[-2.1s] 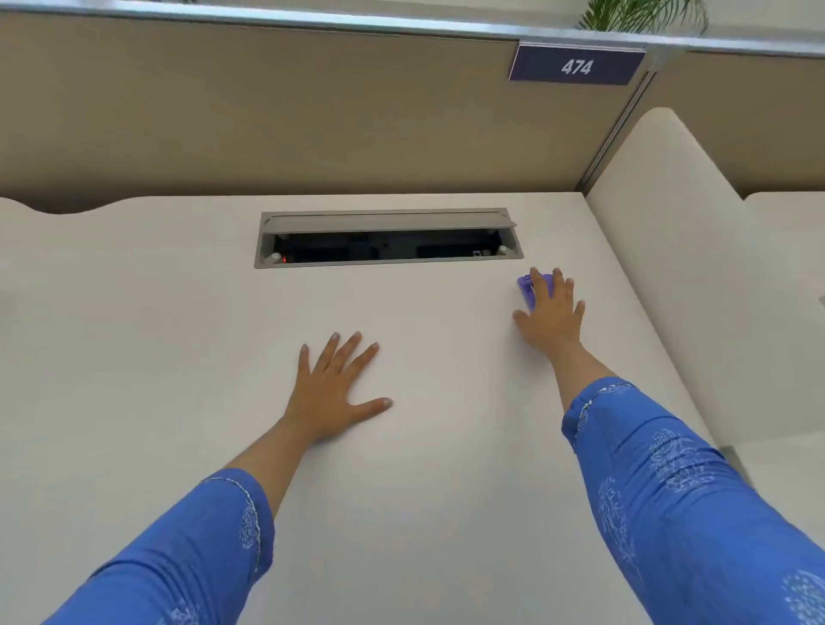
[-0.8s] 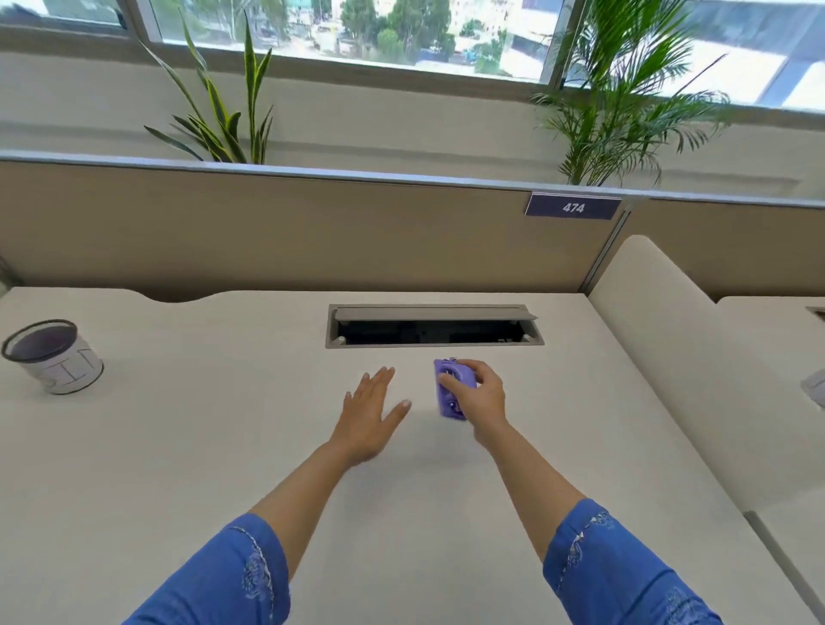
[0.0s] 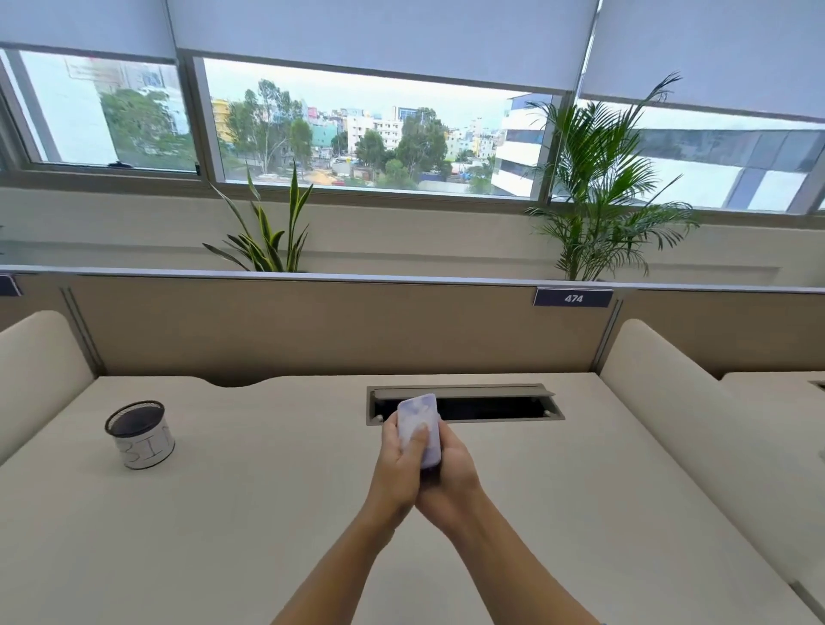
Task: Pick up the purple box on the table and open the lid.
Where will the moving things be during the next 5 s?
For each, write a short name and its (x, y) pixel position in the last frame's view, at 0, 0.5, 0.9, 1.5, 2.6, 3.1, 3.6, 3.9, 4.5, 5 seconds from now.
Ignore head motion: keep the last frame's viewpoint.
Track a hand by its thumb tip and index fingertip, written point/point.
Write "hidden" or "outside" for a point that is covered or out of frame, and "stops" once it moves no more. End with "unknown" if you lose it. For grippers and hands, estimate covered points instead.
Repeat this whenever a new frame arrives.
purple box (hole punch): (420, 437) (400, 434) (381, 446) (380, 454) (352, 456) (357, 466) (357, 466) (357, 471) (363, 478) (359, 478)
translucent plastic lid: (419, 429) (399, 427) (382, 440) (381, 447) (350, 445) (354, 456) stops
left hand: (424, 425)/(416, 406) (396, 424)/(388, 397) (357, 403)/(382, 387) (360, 423)/(398, 433) (351, 449)/(378, 436) (348, 453)/(374, 443) (347, 450)/(380, 447) (353, 465)/(377, 454) (353, 463)/(373, 449) (351, 461)/(369, 450)
right hand: (423, 418)/(397, 418) (407, 419)/(387, 419) (385, 421)/(372, 417) (383, 428)/(383, 421) (373, 469)/(361, 455) (390, 467)/(371, 466) (350, 486)/(354, 480) (359, 475)/(366, 486) (370, 458)/(375, 468) (369, 454)/(372, 461)

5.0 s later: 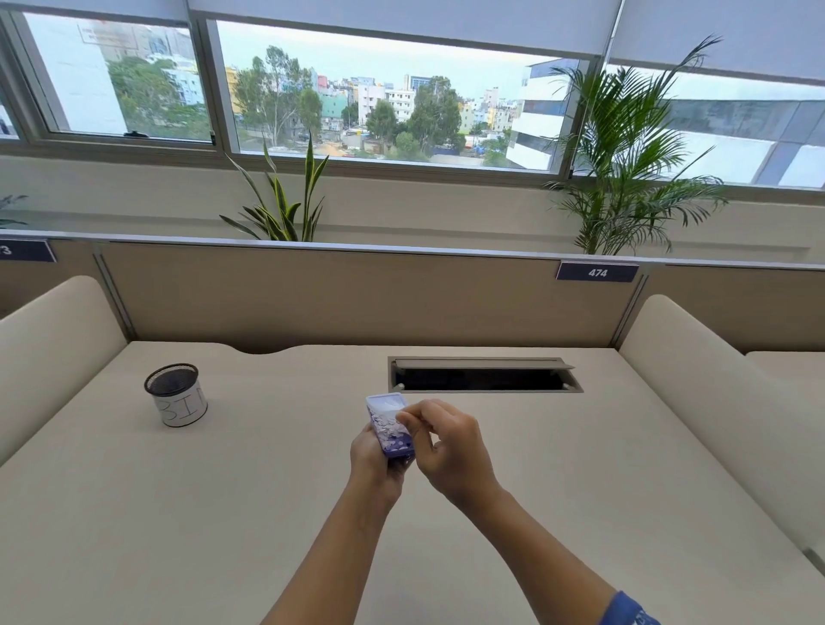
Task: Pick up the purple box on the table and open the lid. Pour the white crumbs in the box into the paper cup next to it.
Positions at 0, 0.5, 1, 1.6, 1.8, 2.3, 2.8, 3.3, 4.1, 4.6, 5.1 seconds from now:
purple box (hole punch): (393, 437) (392, 433) (395, 432) (400, 435) (401, 438) (398, 435) (391, 435) (385, 444) (355, 503) (348, 509) (315, 498)
translucent plastic lid: (389, 414) (386, 411) (388, 419) (398, 428) (399, 431) (397, 431) (400, 421) (456, 407) outside outside outside
white paper crumbs: (392, 434) (391, 430) hidden hidden hidden hidden (378, 427) (383, 442) (353, 498) (347, 506) (314, 495)
left hand: (384, 421)/(402, 411) (382, 420)/(402, 411) (380, 418)/(399, 410) (383, 415)/(402, 407) (384, 416)/(405, 410) (381, 415)/(405, 408) (383, 414)/(404, 409) (374, 437)/(404, 431) (350, 496)/(375, 485) (342, 500)/(368, 491) (310, 484)/(342, 477)
right hand: (406, 413)/(409, 420) (405, 412)/(407, 417) (386, 433)/(395, 422) (394, 386)/(399, 398) (387, 393)/(398, 400) (391, 385)/(397, 388) (401, 376)/(403, 384) (468, 374)/(458, 382) outside (409, 583)/(408, 578) (276, 551)/(333, 478)

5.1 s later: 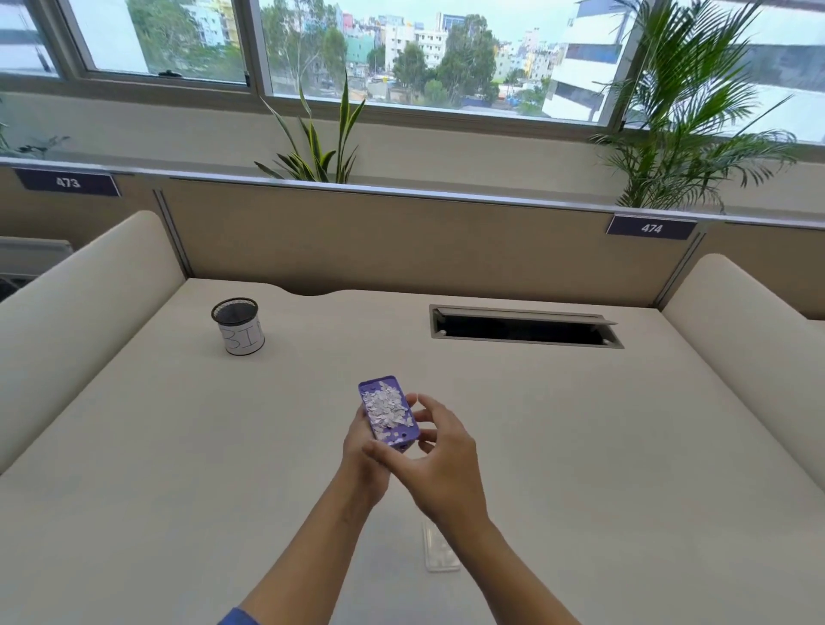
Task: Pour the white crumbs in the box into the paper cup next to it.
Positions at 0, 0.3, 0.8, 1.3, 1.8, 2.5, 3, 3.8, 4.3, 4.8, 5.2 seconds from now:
purple box (hole punch): (388, 412) (382, 399) (373, 385) (280, 345) (201, 302) (190, 287) (202, 292) (204, 285) stops
white paper crumbs: (387, 410) (381, 397) (371, 382) (279, 342) (200, 299) (191, 286) (218, 296) stops
left hand: (376, 404)/(407, 399) (361, 396)/(393, 387) (336, 373)/(372, 363) (266, 346)/(269, 331) (193, 305)/(190, 292) (188, 288)/(169, 276) (205, 295)/(185, 276) (209, 292)/(193, 266) stops
right hand: (366, 447)/(408, 394) (368, 433)/(392, 388) (375, 420)/(385, 379) (284, 367)/(300, 332) (214, 316)/(234, 287) (237, 316)/(238, 297) (248, 311)/(244, 294) (243, 313)/(241, 294) (240, 313)/(239, 294) (238, 313)/(237, 294) (239, 312)/(231, 295)

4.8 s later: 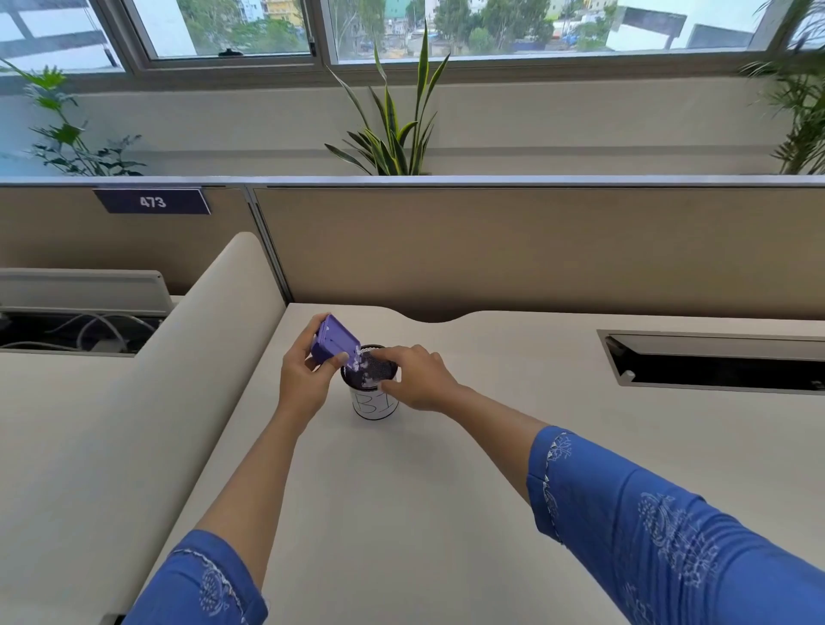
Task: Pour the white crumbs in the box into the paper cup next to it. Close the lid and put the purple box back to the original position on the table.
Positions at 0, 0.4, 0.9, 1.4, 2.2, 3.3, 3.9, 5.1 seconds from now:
purple box (hole punch): (335, 343) (337, 343) (348, 349) (347, 349) (360, 351) (357, 355) (328, 347) (548, 532)
left hand: (343, 357)/(324, 318) (344, 356)/(322, 317) (353, 361)/(338, 317) (354, 362)/(339, 320) (356, 370)/(370, 324) (353, 372)/(366, 326) (324, 358)/(305, 318) (545, 544)/(517, 487)
right hand: (381, 379)/(372, 349) (383, 379)/(367, 351) (390, 365)/(362, 346) (391, 367)/(365, 348) (402, 371)/(368, 350) (386, 370)/(366, 349) (381, 358)/(365, 334) (674, 597)/(652, 551)

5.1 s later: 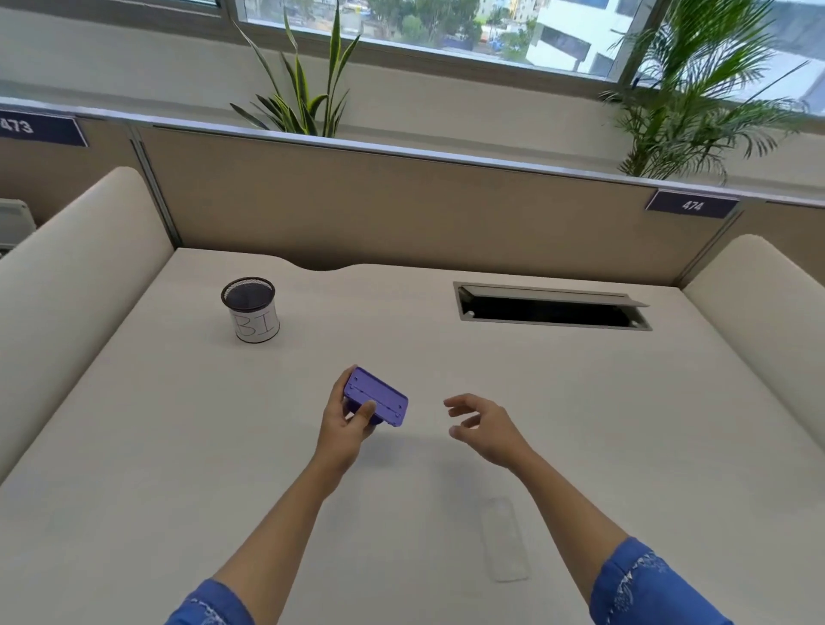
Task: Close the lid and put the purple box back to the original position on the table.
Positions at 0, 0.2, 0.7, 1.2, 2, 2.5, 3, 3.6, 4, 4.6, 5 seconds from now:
purple box (hole punch): (375, 397) (403, 423) (431, 450) (444, 464) (502, 482) (501, 466) (500, 440) (507, 439) (510, 440) stops
translucent plastic lid: (504, 539) (504, 539) (504, 539) (516, 510) (526, 466) (519, 457) (522, 431) (517, 431) (523, 431) (530, 431) (531, 429)
left hand: (371, 404)/(357, 369) (399, 430)/(386, 394) (429, 457)/(413, 422) (444, 468)/(425, 433) (515, 483)/(488, 437) (519, 465)/(492, 421) (517, 439)/(491, 391) (516, 435)/(494, 389) (509, 426)/(493, 389) (523, 433)/(497, 382) (516, 427)/(490, 380)
right hand: (452, 431)/(445, 406) (471, 482)/(475, 455) (473, 519)/(506, 493) (507, 481)/(504, 485) (514, 418)/(499, 427) (499, 426)/(503, 408) (507, 433)/(512, 382) (507, 440)/(499, 391) (516, 443)/(499, 392) (526, 439)/(518, 394) (525, 443)/(509, 392)

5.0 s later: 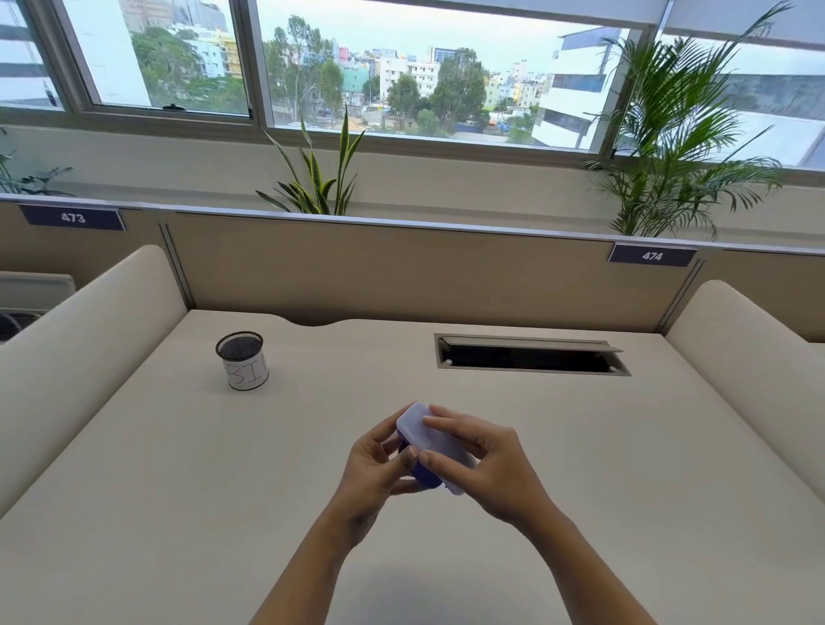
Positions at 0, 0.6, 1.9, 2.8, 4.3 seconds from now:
purple box (hole punch): (427, 454) (426, 440) (447, 409) (444, 409) (490, 448)
translucent plastic lid: (436, 445) (431, 431) (449, 396) hidden hidden
left hand: (427, 444)/(419, 408) (421, 437)/(414, 399) (404, 391)/(416, 381) (446, 405)/(432, 380) (463, 454)/(441, 421)
right hand: (425, 454)/(424, 414) (426, 455)/(421, 413) (464, 404)/(455, 394) (472, 406)/(460, 392) (505, 446)/(504, 448)

